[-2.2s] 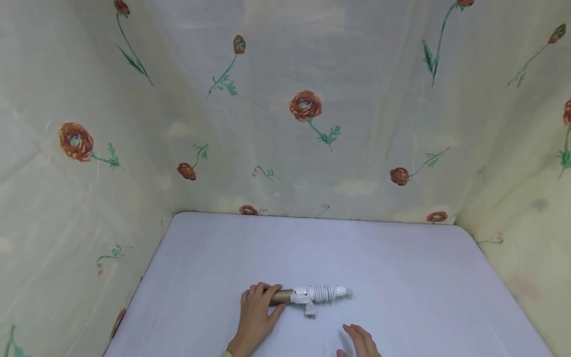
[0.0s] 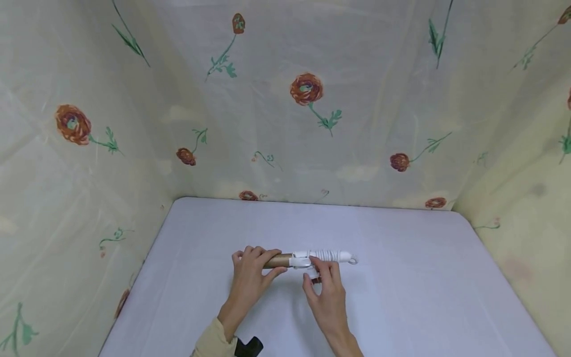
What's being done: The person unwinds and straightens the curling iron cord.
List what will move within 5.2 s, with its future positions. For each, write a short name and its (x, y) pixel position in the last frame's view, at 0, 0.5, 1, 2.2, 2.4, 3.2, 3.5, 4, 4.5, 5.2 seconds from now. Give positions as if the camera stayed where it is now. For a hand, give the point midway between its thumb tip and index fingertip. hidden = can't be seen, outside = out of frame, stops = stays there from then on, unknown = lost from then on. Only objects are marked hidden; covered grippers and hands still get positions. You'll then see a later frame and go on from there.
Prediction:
white and gold curling iron with cord: (298, 260) (298, 265) (298, 272) (294, 272) (294, 273) (291, 277) (294, 284) (293, 284) (294, 284) (289, 277)
left hand: (295, 255) (295, 259) (294, 267) (292, 267) (292, 266) (288, 270) (288, 276) (287, 276) (289, 276) (285, 270)
right hand: (317, 261) (319, 263) (319, 267) (319, 263) (316, 262) (325, 256) (329, 261) (331, 265) (329, 275) (311, 290)

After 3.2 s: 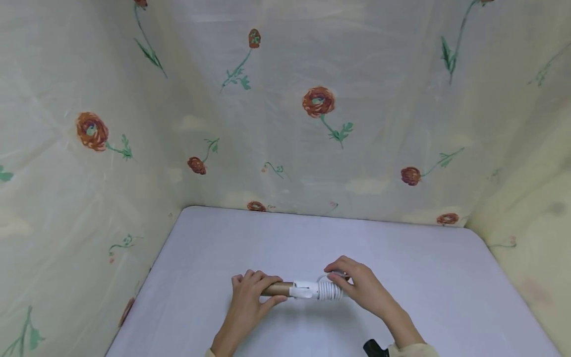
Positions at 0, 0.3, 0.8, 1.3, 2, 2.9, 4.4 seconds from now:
right hand: (335, 269) (339, 274) (341, 278) (338, 290) (320, 305) (318, 308) (324, 298)

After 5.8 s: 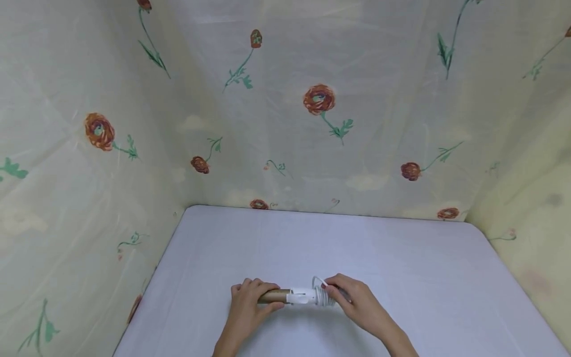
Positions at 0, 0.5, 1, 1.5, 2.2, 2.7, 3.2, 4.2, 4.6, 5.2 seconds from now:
right hand: (332, 280) (336, 278) (339, 276) (343, 274) (341, 283) (339, 295) (333, 303) (338, 300) (339, 305) (334, 303)

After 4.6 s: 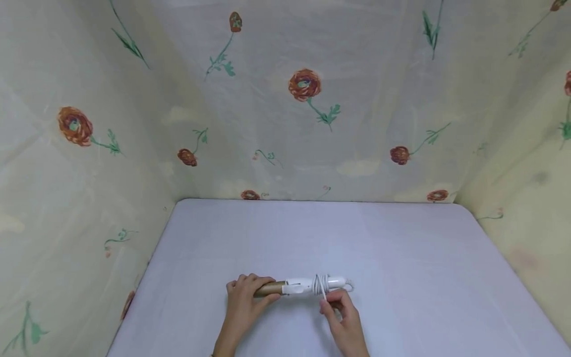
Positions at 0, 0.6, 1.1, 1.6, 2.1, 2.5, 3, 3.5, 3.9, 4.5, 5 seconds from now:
white and gold curling iron with cord: (294, 287) (292, 285) (292, 287) (290, 288) (290, 290) (290, 292) (288, 293) (287, 281) (287, 273) (289, 272) (288, 268)
left hand: (289, 281) (289, 279) (288, 280) (286, 281) (286, 283) (285, 286) (282, 285) (284, 276) (284, 267) stops
right hand: (331, 291) (326, 290) (325, 286) (331, 272) (336, 265) (337, 267) (336, 269) (332, 277) (328, 281) (319, 286) (321, 278)

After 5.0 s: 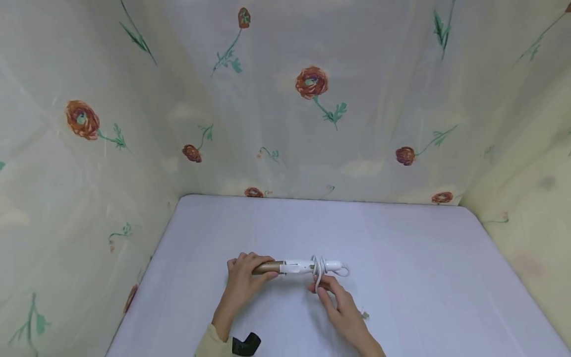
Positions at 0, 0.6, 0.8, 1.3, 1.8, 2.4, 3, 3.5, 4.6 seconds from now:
right hand: (324, 277) (323, 281) (324, 280) (331, 273) (339, 259) (340, 253) (337, 269) (332, 274) (321, 283)

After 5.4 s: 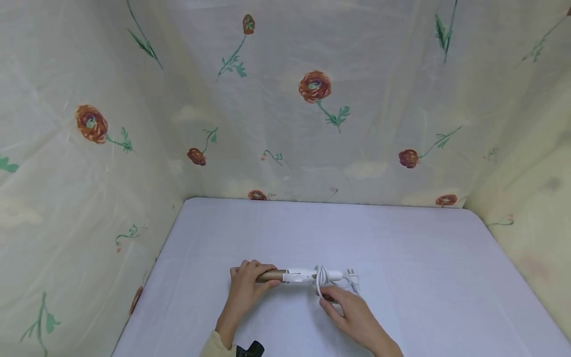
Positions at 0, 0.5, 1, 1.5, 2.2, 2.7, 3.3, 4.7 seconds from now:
right hand: (327, 289) (329, 281) (334, 270) (338, 264) (341, 268) (337, 279) (322, 291) (312, 293)

